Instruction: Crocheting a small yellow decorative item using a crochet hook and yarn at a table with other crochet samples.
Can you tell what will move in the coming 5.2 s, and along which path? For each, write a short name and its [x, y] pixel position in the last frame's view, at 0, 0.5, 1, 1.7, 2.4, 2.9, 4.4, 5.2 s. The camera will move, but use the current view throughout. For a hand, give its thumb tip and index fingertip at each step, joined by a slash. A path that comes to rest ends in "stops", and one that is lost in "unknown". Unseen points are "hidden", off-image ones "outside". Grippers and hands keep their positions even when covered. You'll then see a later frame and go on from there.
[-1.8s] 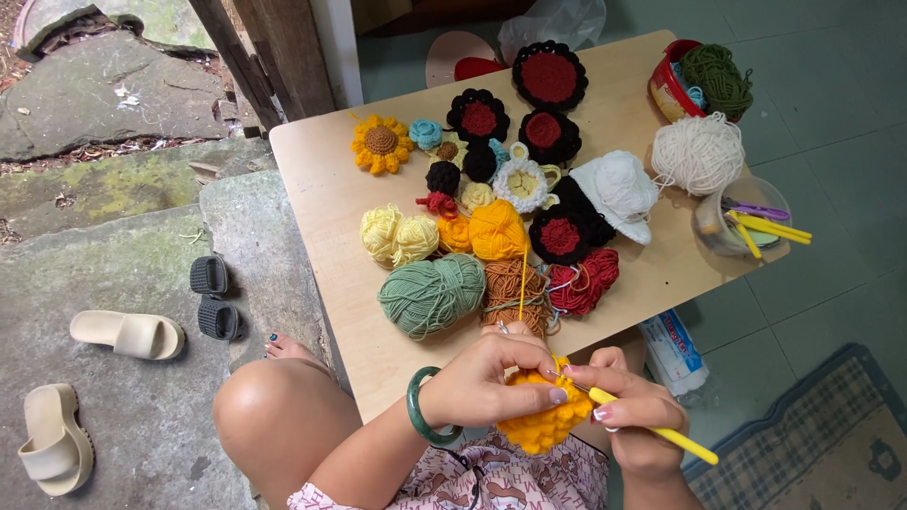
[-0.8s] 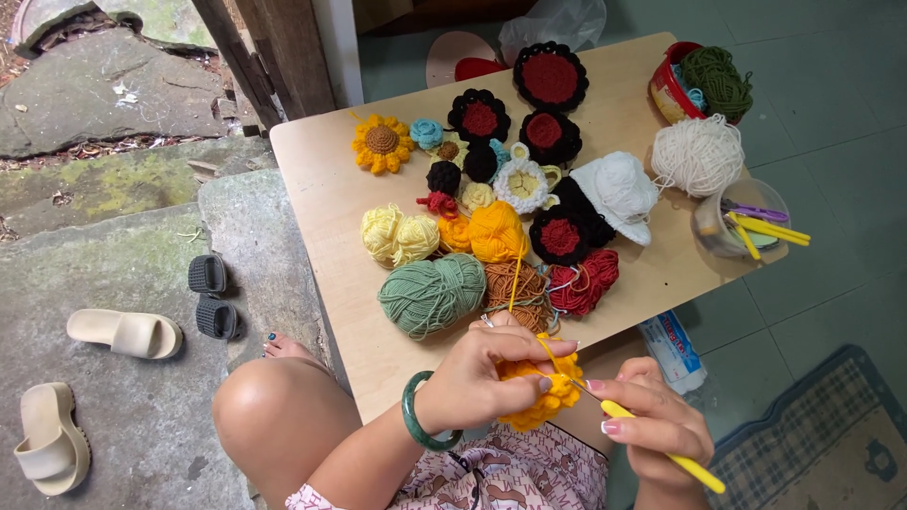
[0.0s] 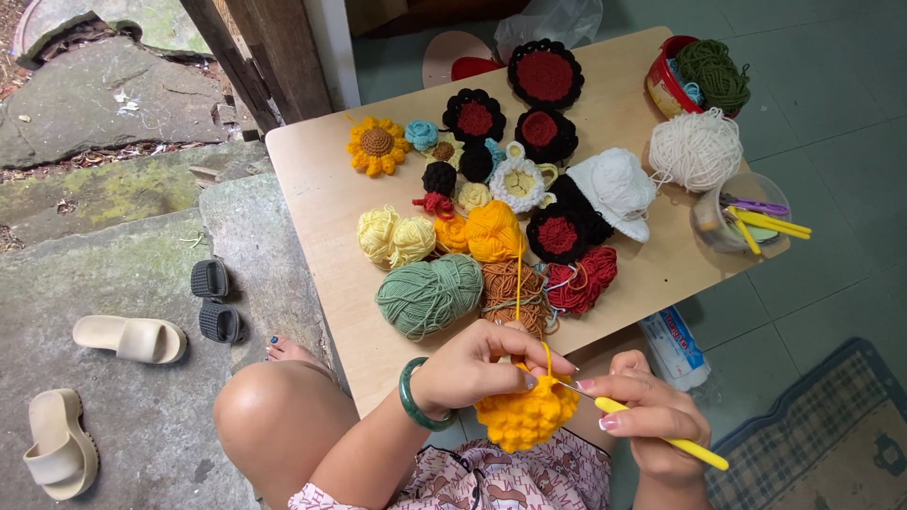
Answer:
yellow bobbled crochet piece: [529, 411] [533, 409] [538, 406] [544, 367] [544, 322] [545, 336] stops
yellow-handled crochet hook: [649, 428] [649, 386] [643, 383] [651, 357] [612, 380] [593, 387] [610, 421] [603, 429]
left hand: [531, 377]/[565, 370] [551, 386]/[557, 383] [554, 362]/[554, 361] [552, 351]/[542, 359] [525, 319]/[530, 314] [531, 324]/[537, 321] [529, 322]/[534, 318] [529, 326]/[538, 325]
right hand: [622, 422]/[608, 426] [630, 401]/[629, 397] [615, 384]/[621, 382] [628, 361]/[623, 353] [580, 359]/[588, 340] [558, 361]/[571, 342] [583, 405]/[596, 391] [576, 411]/[591, 400]

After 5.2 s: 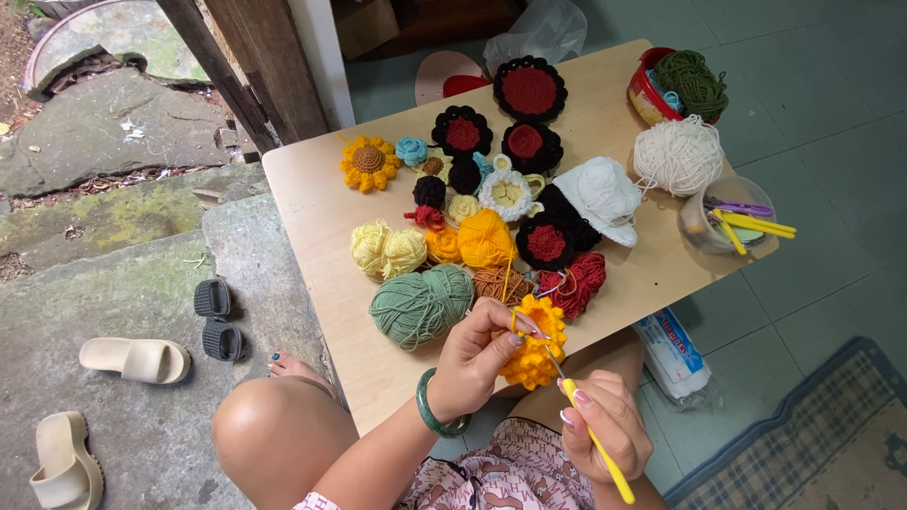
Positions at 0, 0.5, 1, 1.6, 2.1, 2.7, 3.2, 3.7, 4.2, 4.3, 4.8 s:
yellow bobbled crochet piece: [536, 344] [532, 344] [541, 355] [534, 364] [534, 358] [547, 378] [535, 356] [530, 402] [538, 403] [538, 400] [566, 362]
yellow-handled crochet hook: [592, 432] [575, 433] [580, 418] [585, 417] [590, 419] [608, 410] [614, 391] [620, 407] [623, 382] [620, 385] [601, 429]
left hand: [517, 333]/[526, 331] [519, 338]/[527, 337] [529, 346]/[530, 341] [529, 342]/[528, 344] [530, 345]/[527, 346] [556, 381]/[551, 330] [536, 370]/[538, 325] [507, 381]/[544, 353] [539, 383]/[553, 354] [540, 384]/[552, 354] [566, 387]/[554, 332]
right hand: [566, 415]/[580, 403] [548, 418]/[557, 400] [557, 418]/[560, 397] [559, 413]/[559, 393] [565, 412]/[564, 393] [594, 406]/[580, 396] [610, 396]/[598, 387] [615, 414]/[596, 410] [629, 383]/[608, 380] [622, 384]/[603, 379] [581, 422]/[587, 411]

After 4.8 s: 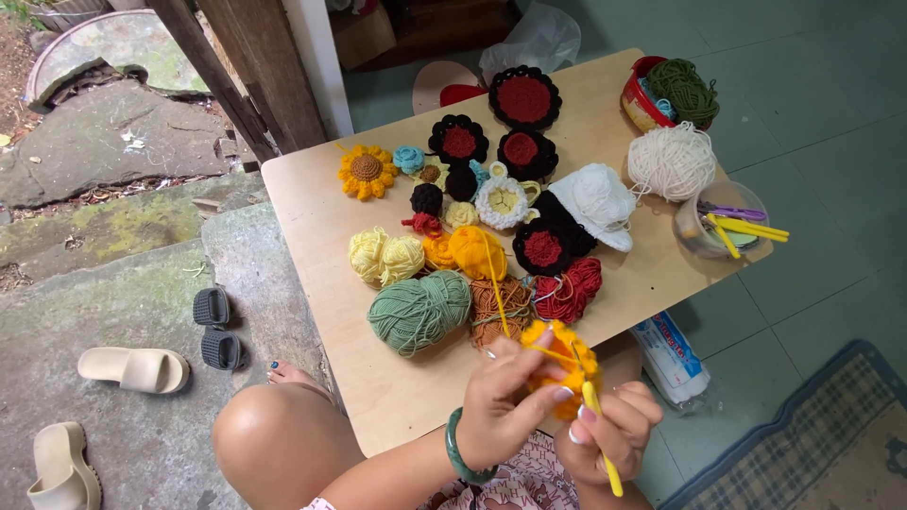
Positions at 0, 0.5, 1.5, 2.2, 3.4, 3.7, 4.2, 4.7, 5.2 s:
yellow bobbled crochet piece: [563, 366] [538, 392] [527, 382] [546, 389] [532, 382] [544, 408] [545, 384] [524, 354] [517, 354]
yellow-handled crochet hook: [599, 432] [630, 424] [595, 398] [626, 382] [609, 357] [611, 359] [611, 352] [623, 364] [618, 391]
left hand: [563, 390]/[551, 335] [538, 387]/[554, 335] [537, 372]/[550, 341] [546, 404]/[548, 317] [521, 362]/[518, 346] [490, 356]/[526, 362] [537, 393]/[546, 339] [514, 381]/[537, 349] [512, 382]/[531, 347]
right hand: [579, 425]/[585, 414] [617, 433]/[606, 426] [564, 387]/[579, 376] [606, 390]/[621, 382] [591, 370]/[596, 363] [596, 373]/[600, 366] [591, 361]/[595, 356] [596, 377]/[598, 376] [580, 393]/[577, 391]

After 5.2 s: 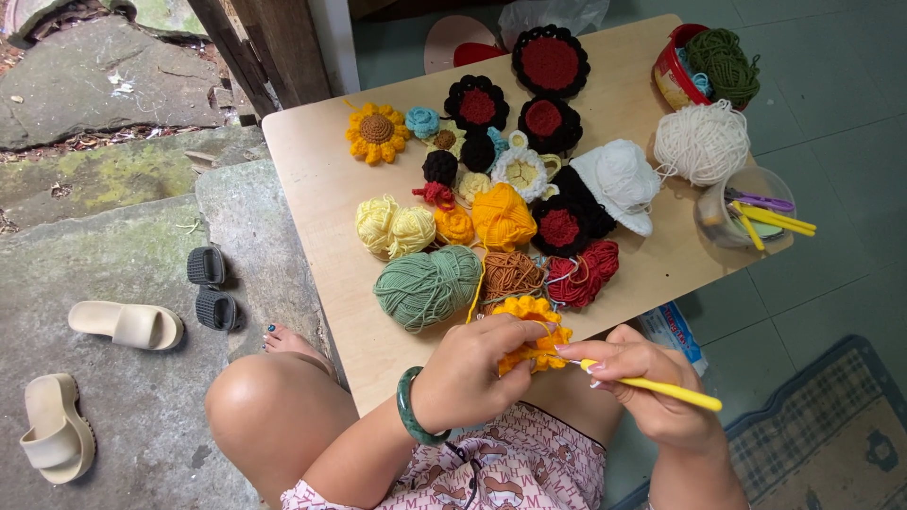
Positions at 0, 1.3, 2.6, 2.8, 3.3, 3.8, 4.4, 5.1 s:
yellow bobbled crochet piece: [531, 336] [553, 348] [541, 325] [542, 343] [542, 404] [548, 368] [538, 376] [540, 368]
yellow-handled crochet hook: [638, 381] [581, 419] [655, 396] [657, 393] [626, 432] [609, 419] [636, 413] [630, 394]
left hand: [524, 364]/[546, 330] [554, 369]/[557, 337] [539, 348]/[556, 329] [542, 377]/[563, 345] [549, 407]/[549, 386] [550, 369]/[569, 331] [535, 383]/[563, 329] [539, 380]/[569, 336]
right hand: [597, 380]/[595, 378] [564, 390]/[571, 399] [608, 388]/[611, 375] [618, 388]/[613, 381] [579, 411]/[576, 406] [578, 384]/[570, 385] [616, 415]/[592, 411] [604, 398]/[595, 402]

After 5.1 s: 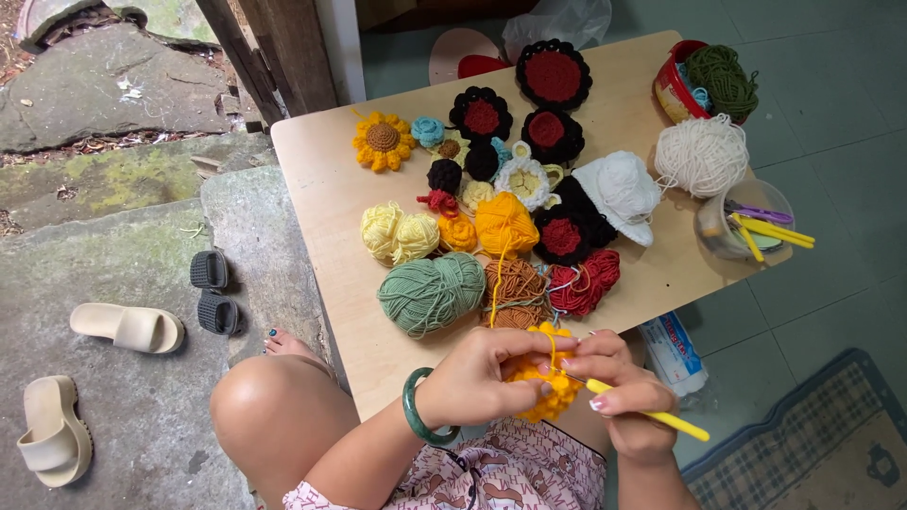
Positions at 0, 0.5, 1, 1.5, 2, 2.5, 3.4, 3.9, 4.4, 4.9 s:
yellow bobbled crochet piece: [544, 377] [572, 384] [549, 372] [550, 372] [558, 376] [552, 352] [540, 377] [540, 351] [554, 380] [539, 357]
yellow-handled crochet hook: [633, 404] [602, 440] [634, 428] [637, 391] [644, 379] [651, 387] [655, 378] [642, 412] [588, 438] [649, 411]
left hand: [543, 388]/[573, 346] [568, 399]/[589, 344] [540, 382]/[570, 336] [551, 376]/[574, 340] [537, 384]/[569, 334] [548, 367]/[568, 318] [531, 372]/[562, 325] [529, 369]/[566, 324] [547, 389]/[569, 337] [521, 367]/[563, 344]
right hand: [608, 408]/[598, 412] [570, 412]/[571, 424] [604, 415]/[595, 422] [606, 387]/[603, 394] [615, 378]/[614, 385] [612, 370]/[605, 374] [624, 384]/[624, 393] [596, 396]/[586, 408] [560, 393]/[557, 411] [624, 404]/[600, 414]

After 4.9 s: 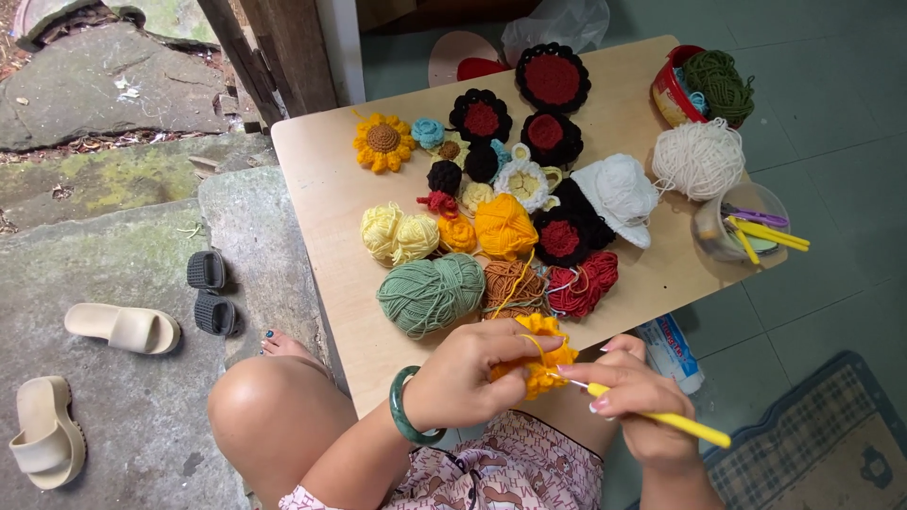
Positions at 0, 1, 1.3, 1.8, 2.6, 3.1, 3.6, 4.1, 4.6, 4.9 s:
yellow bobbled crochet piece: [537, 357] [546, 388] [542, 405] [527, 408] [562, 360] [532, 408] [541, 360] [542, 396] [535, 391] [539, 357]
yellow-handled crochet hook: [646, 411] [598, 426] [613, 447] [645, 433] [588, 433] [641, 443] [614, 411] [647, 406] [649, 406] [591, 421]
left hand: [519, 367]/[561, 344] [552, 377]/[564, 324] [550, 407]/[577, 352] [535, 396]/[564, 361] [570, 388]/[577, 327] [532, 393]/[562, 360] [548, 370]/[571, 335] [538, 403]/[569, 358] [517, 397]/[560, 374] [533, 361]/[553, 313]
right hand: [622, 403]/[598, 414] [578, 399]/[566, 396] [586, 444]/[570, 436] [629, 427]/[605, 438] [572, 393]/[567, 404] [629, 436]/[602, 446] [579, 392]/[570, 397] [629, 411]/[622, 419] [614, 401]/[601, 419] [584, 386]/[554, 389]

